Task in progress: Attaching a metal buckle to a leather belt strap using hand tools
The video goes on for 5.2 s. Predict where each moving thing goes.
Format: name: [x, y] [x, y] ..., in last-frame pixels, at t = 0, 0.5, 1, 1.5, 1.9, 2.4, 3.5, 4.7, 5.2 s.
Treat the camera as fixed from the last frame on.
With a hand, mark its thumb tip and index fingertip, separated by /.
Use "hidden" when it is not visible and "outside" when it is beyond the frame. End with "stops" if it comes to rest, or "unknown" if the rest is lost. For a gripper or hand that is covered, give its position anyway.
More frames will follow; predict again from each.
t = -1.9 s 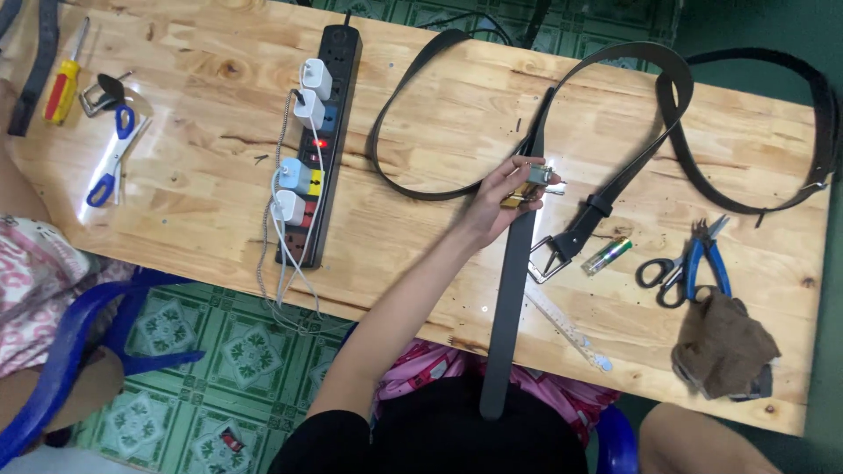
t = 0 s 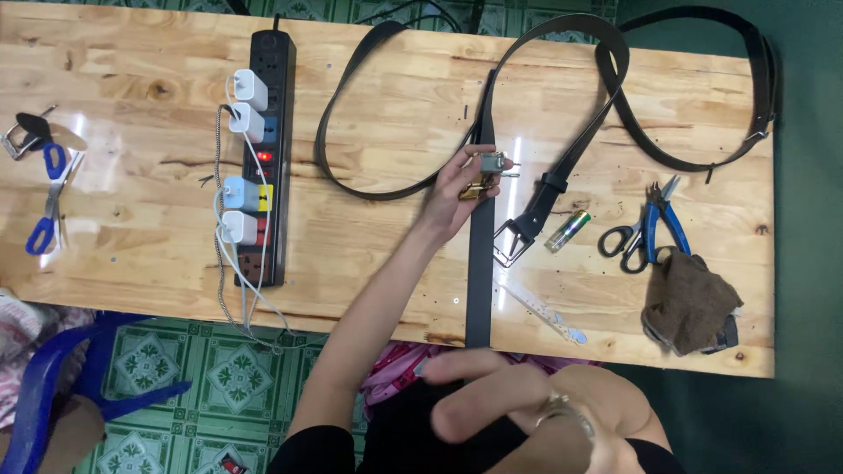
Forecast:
gold metal belt buckle: [483, 176] [487, 179] [485, 179] [481, 181] [477, 173] [476, 181] [498, 186] [517, 188] [516, 186]
small gold buckle clamp piece: [511, 172] [511, 172] [511, 172] [511, 172] [511, 172] [514, 184] [546, 178] [531, 191] [538, 188]
left hand: [478, 157]/[492, 148] [486, 163]/[495, 155] [482, 166]/[490, 155] [472, 163]/[494, 150] [469, 156]/[488, 140] [462, 158]/[491, 142] [490, 172]/[505, 155] [528, 203]/[527, 163] [530, 207]/[524, 162]

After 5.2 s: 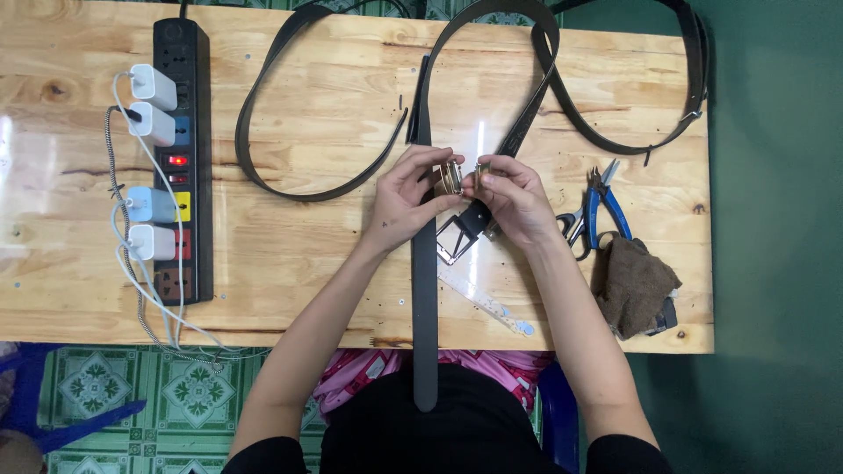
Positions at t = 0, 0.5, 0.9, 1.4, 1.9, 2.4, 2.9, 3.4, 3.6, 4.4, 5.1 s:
gold metal belt buckle: [447, 179] [447, 184] [449, 188] [450, 191] [449, 191] [448, 189] [440, 188] [433, 199] [428, 204] [420, 207] [423, 199]
small gold buckle clamp piece: [478, 178] [476, 184] [469, 186] [469, 188] [468, 189] [466, 186] [465, 183] [456, 179] [452, 178] [443, 181] [433, 183]
left hand: [463, 201]/[453, 153] [464, 203]/[456, 155] [469, 208]/[460, 161] [470, 209]/[461, 161] [469, 209]/[460, 159] [468, 207]/[460, 163] [463, 204]/[456, 166] [446, 207]/[444, 167] [440, 205]/[438, 171] [421, 189]/[431, 180] [425, 185]/[437, 176]
right hand: [483, 181]/[480, 158] [482, 180]/[476, 165] [480, 183]/[473, 168] [478, 182]/[471, 169] [476, 183]/[471, 169] [475, 184]/[469, 168] [472, 184]/[471, 171] [470, 194]/[466, 172] [468, 196]/[464, 174] [450, 204]/[456, 182] [451, 203]/[451, 193]

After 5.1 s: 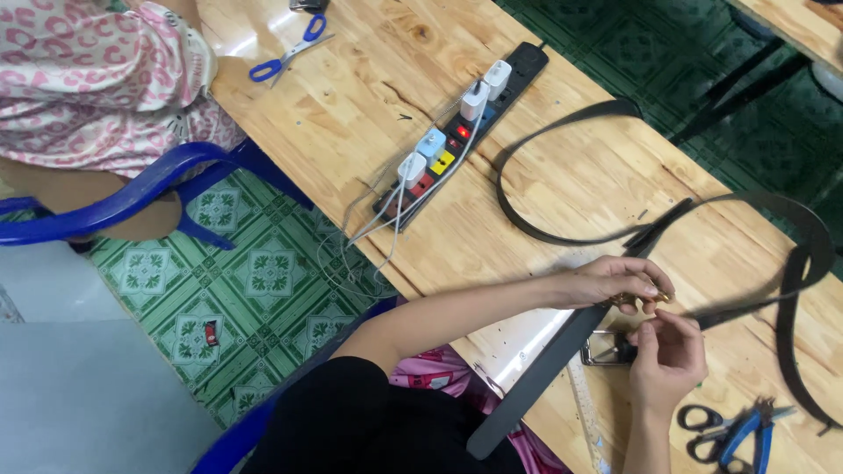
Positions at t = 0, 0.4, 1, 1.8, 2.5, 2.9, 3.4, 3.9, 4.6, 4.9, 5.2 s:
gold metal belt buckle: [640, 302] [639, 288] [642, 283] [636, 283] [661, 287] [670, 280] [670, 279] [673, 283] [665, 283] stops
small gold buckle clamp piece: [663, 298] [663, 289] [662, 275] [662, 275] [678, 285] [679, 281] [679, 279] [682, 284] [673, 284] stops
blue-handled cutting pliers: [753, 428] [753, 428] [751, 417] [802, 408] [653, 325] [653, 326] [654, 327] [654, 329] [651, 329] stops
left hand: [656, 294]/[669, 295] [643, 303]/[667, 295] [648, 266]/[666, 263] [651, 267]/[665, 266] [668, 295]/[685, 273] [672, 299]/[685, 266] [671, 301]/[684, 263] [678, 307]/[690, 273] stops
right hand: [651, 321]/[659, 315] [741, 351]/[746, 348] [734, 410]/[773, 430] [792, 401]/[800, 409] [670, 328]/[681, 331] [671, 328]/[701, 310] [674, 328]/[702, 307] [677, 330]/[691, 306] [671, 327]/[680, 309] [677, 327]/[678, 309] [680, 329]/[670, 310]

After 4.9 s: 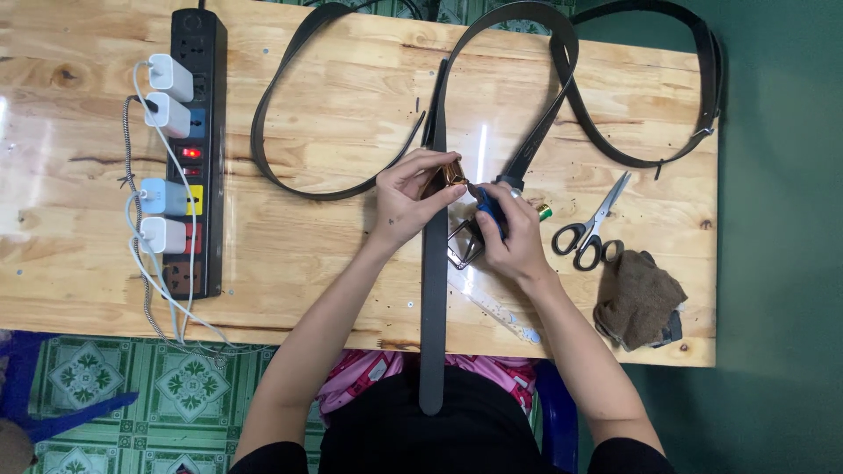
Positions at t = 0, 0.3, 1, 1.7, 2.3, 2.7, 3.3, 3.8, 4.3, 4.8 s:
left hand: [465, 190]/[454, 156] [467, 189]/[457, 157] [464, 193]/[457, 162] [467, 191]/[459, 156] [466, 190]/[458, 154] [467, 190]/[459, 156] [465, 196]/[460, 161] [462, 194]/[458, 160] [450, 181]/[463, 152] [460, 189]/[469, 155]
right hand: [480, 208]/[474, 190] [484, 208]/[470, 195] [485, 211]/[463, 208] [480, 211]/[482, 188] [481, 211]/[482, 191] [481, 211]/[481, 190] [486, 213]/[470, 203] [484, 214]/[466, 207] [491, 202]/[494, 175] [490, 203]/[491, 178]

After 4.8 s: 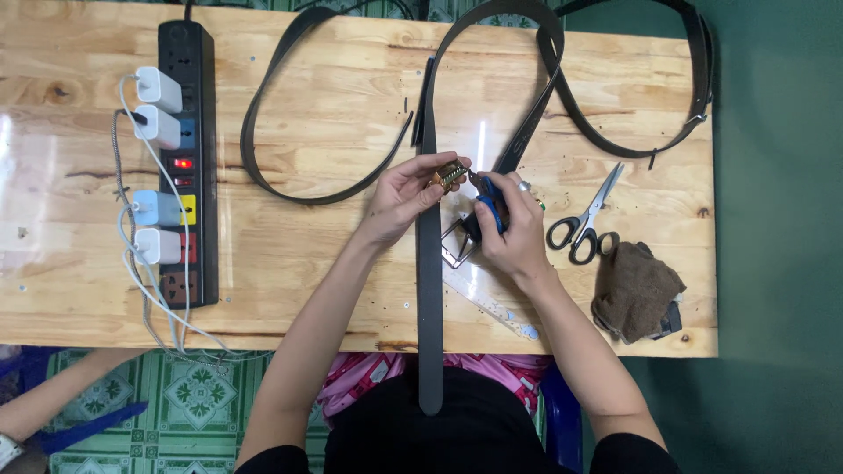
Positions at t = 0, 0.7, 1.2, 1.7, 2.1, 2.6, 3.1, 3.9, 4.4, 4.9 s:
gold metal belt buckle: [447, 176] [448, 179] [447, 179] [449, 178] [448, 182] [443, 177] [424, 185] [415, 198] [403, 197] [403, 187]
small gold buckle clamp piece: [453, 171] [455, 175] [454, 175] [455, 174] [454, 176] [451, 168] [426, 162] [418, 180] [411, 178] [416, 167]
left hand: [446, 187]/[454, 153] [455, 192]/[458, 156] [454, 191]/[457, 156] [456, 195]/[457, 158] [463, 199]/[457, 158] [456, 189]/[451, 149] [406, 164]/[431, 148] [400, 181]/[422, 168] [394, 177]/[414, 169] [397, 165]/[405, 156]

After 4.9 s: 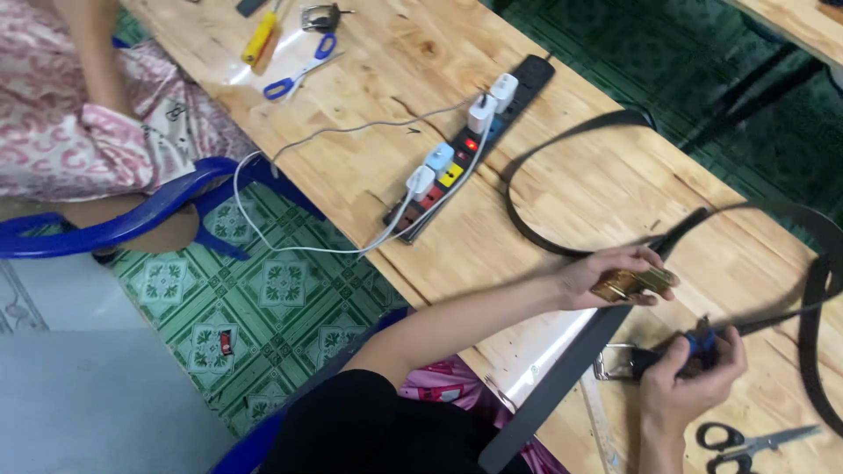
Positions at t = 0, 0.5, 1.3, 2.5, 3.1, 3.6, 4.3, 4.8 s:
gold metal belt buckle: [632, 284] [633, 293] [633, 307] [688, 322] [689, 319] [678, 312] [663, 300] [663, 301]
small gold buckle clamp piece: [660, 280] [661, 287] [657, 301] [707, 323] [704, 324] [698, 323] [685, 336] [694, 327]
blue-handled cutting pliers: [701, 345] [783, 379] [748, 375] [819, 397] stops
left hand: [644, 266]/[658, 265] [651, 275]/[654, 276] [655, 288]/[653, 292] [675, 332]/[687, 311] [680, 324]/[693, 311] [679, 311]/[698, 309] [674, 319]/[689, 298] [679, 316]/[694, 299]
right hand: [688, 342]/[734, 331] [768, 364]/[802, 374] [750, 358]/[760, 351] [699, 328]/[724, 332] [700, 328]/[720, 332] [719, 335]/[725, 334] [704, 328]/[718, 329] [686, 327]/[706, 324]

